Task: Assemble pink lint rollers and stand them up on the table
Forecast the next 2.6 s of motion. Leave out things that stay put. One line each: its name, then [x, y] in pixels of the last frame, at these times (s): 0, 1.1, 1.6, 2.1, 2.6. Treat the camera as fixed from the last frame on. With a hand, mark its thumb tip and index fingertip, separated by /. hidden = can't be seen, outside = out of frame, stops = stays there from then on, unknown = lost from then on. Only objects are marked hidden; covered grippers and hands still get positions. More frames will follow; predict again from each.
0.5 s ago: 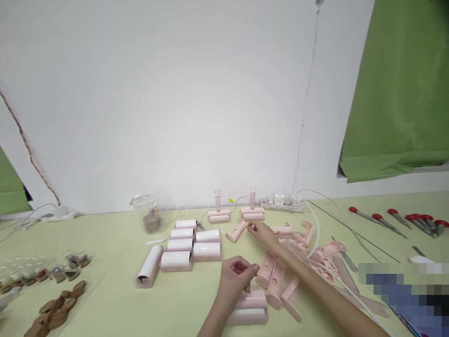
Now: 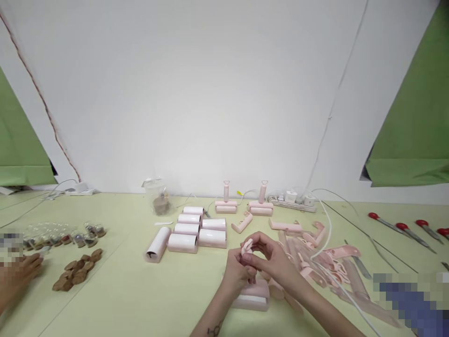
pink lint roller: [251, 294] [250, 292] [251, 288] [244, 280] [247, 285]
left hand: [262, 263]/[251, 269] [260, 271]/[252, 255] [247, 255]/[251, 255] [252, 249]/[247, 254] [255, 256]/[251, 258]
right hand: [244, 254]/[248, 250] [234, 243]/[230, 255] [235, 243]/[228, 259] [237, 252]/[225, 252] [246, 251]/[238, 256]

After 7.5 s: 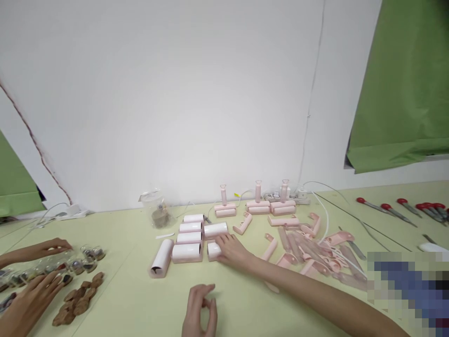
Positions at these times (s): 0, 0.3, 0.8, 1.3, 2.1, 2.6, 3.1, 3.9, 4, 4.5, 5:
white adhesive roll: [216, 249] [231, 253] [250, 266] [264, 254] [251, 283] [252, 293] [253, 293] [228, 255] [229, 254] [235, 259] [237, 263]
translucent pink roller cover: [216, 257] [228, 249] [239, 249] [227, 237] [228, 251] stops
round pink roll end plug: hidden hidden hidden hidden [231, 253] [238, 261] [240, 261] [208, 249] [210, 249] [217, 255] [229, 268]
round pink roll end plug: hidden hidden hidden hidden [238, 287] [241, 306] [243, 303] [250, 260] [252, 259] [254, 263] [246, 255]
right hand: [219, 257]/[214, 243] [227, 235]/[222, 237] [254, 242]/[240, 247] [266, 236]/[255, 235] [244, 257]/[237, 267] [238, 265]/[235, 278] [239, 267]/[236, 278] [249, 252]/[243, 251] [251, 250]/[247, 244] [250, 253]/[248, 249] [252, 253]/[244, 249]

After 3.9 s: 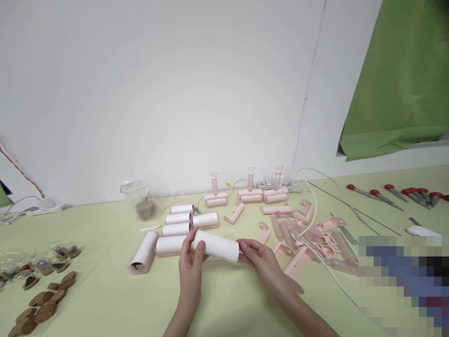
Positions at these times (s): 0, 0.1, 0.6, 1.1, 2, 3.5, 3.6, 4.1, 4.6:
white adhesive roll: [217, 247] [219, 247] [224, 251] [227, 256] [229, 259] [257, 246] [260, 249] [251, 264] [247, 273]
pink roller frame: [263, 235] [263, 235] [263, 235] [263, 235] [263, 235] [237, 259] [238, 258] [239, 248] [239, 274]
round pink roll end plug: [194, 242] [197, 242] [204, 248] [217, 262] [220, 272] [258, 270] [258, 271] [245, 296] [233, 302]
round pink roll end plug: [241, 252] [243, 251] [246, 254] [237, 247] hidden [254, 220] [263, 223] hidden hidden
left hand: [199, 241]/[195, 228] [203, 242]/[198, 230] [212, 252]/[206, 236] [224, 267]/[225, 252] [225, 275]/[228, 265] [226, 234]/[245, 237] [226, 236]/[244, 236] [233, 239]/[253, 241] [240, 245]/[264, 277]
right hand: [240, 244]/[234, 242] [243, 241]/[238, 235] [242, 245]/[239, 239] [244, 245]/[235, 240] [235, 280]/[237, 236] [256, 274]/[255, 224] [254, 275]/[258, 228] [255, 299]/[247, 251] [263, 264]/[255, 231]

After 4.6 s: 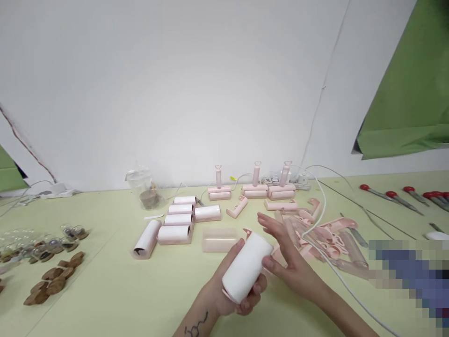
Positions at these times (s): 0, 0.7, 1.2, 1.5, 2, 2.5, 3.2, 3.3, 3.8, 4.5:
white adhesive roll: [247, 267] [246, 235] [243, 249] [242, 254] [247, 259] [248, 257] [234, 243] [235, 245] [238, 251] [248, 212]
pink roller frame: [239, 267] [256, 253] [250, 266] [249, 270] [251, 277] [253, 278] [241, 260] [241, 262] [241, 269] [260, 217]
round pink roll end plug: hidden [269, 229] [267, 253] [264, 263] [271, 269] [270, 265] [258, 244] [259, 248] [263, 255] [255, 190]
left hand: [240, 239]/[264, 272] [243, 238]/[237, 233] [235, 242]/[233, 239] [235, 236]/[232, 240] [240, 241]/[235, 246] [239, 239]/[236, 247] [230, 233]/[222, 237] [229, 232]/[221, 239] [233, 233]/[225, 245] [215, 247]/[202, 220]
right hand: [264, 259]/[257, 225] [277, 229]/[262, 224] [266, 246]/[270, 258] [265, 252]/[271, 258] [272, 258]/[283, 257] [269, 252]/[291, 261] [263, 255]/[261, 230] [260, 261]/[257, 231] [255, 264]/[250, 239] [256, 199]/[256, 189]

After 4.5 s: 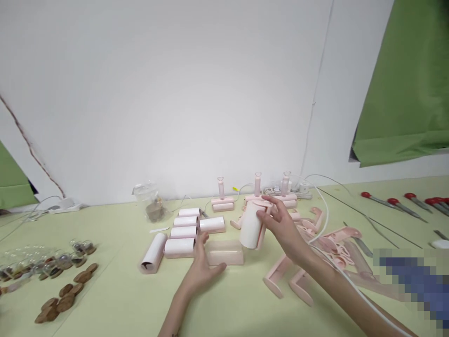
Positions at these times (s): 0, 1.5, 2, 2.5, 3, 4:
white adhesive roll: [252, 223] [242, 265] [244, 269] [242, 272] [242, 268] [244, 272]
translucent pink roller cover: [224, 253] [241, 269] [244, 274] [242, 278] [243, 273] [245, 277]
pink roller frame: [263, 227] [237, 253] [240, 258] [241, 260] [237, 258] [242, 260]
translucent pink handle tube: hidden hidden [284, 230] [242, 245] [242, 242] [237, 244]
left hand: [221, 258]/[208, 232] [233, 268]/[225, 250] [235, 274]/[227, 254] [236, 277]/[228, 254] [234, 281]/[226, 265] [243, 244]/[217, 211]
right hand: [258, 210]/[258, 200] [272, 226]/[272, 229] [273, 221]/[277, 219] [241, 235]/[239, 228] [243, 234]/[245, 233] [287, 210]/[292, 212]

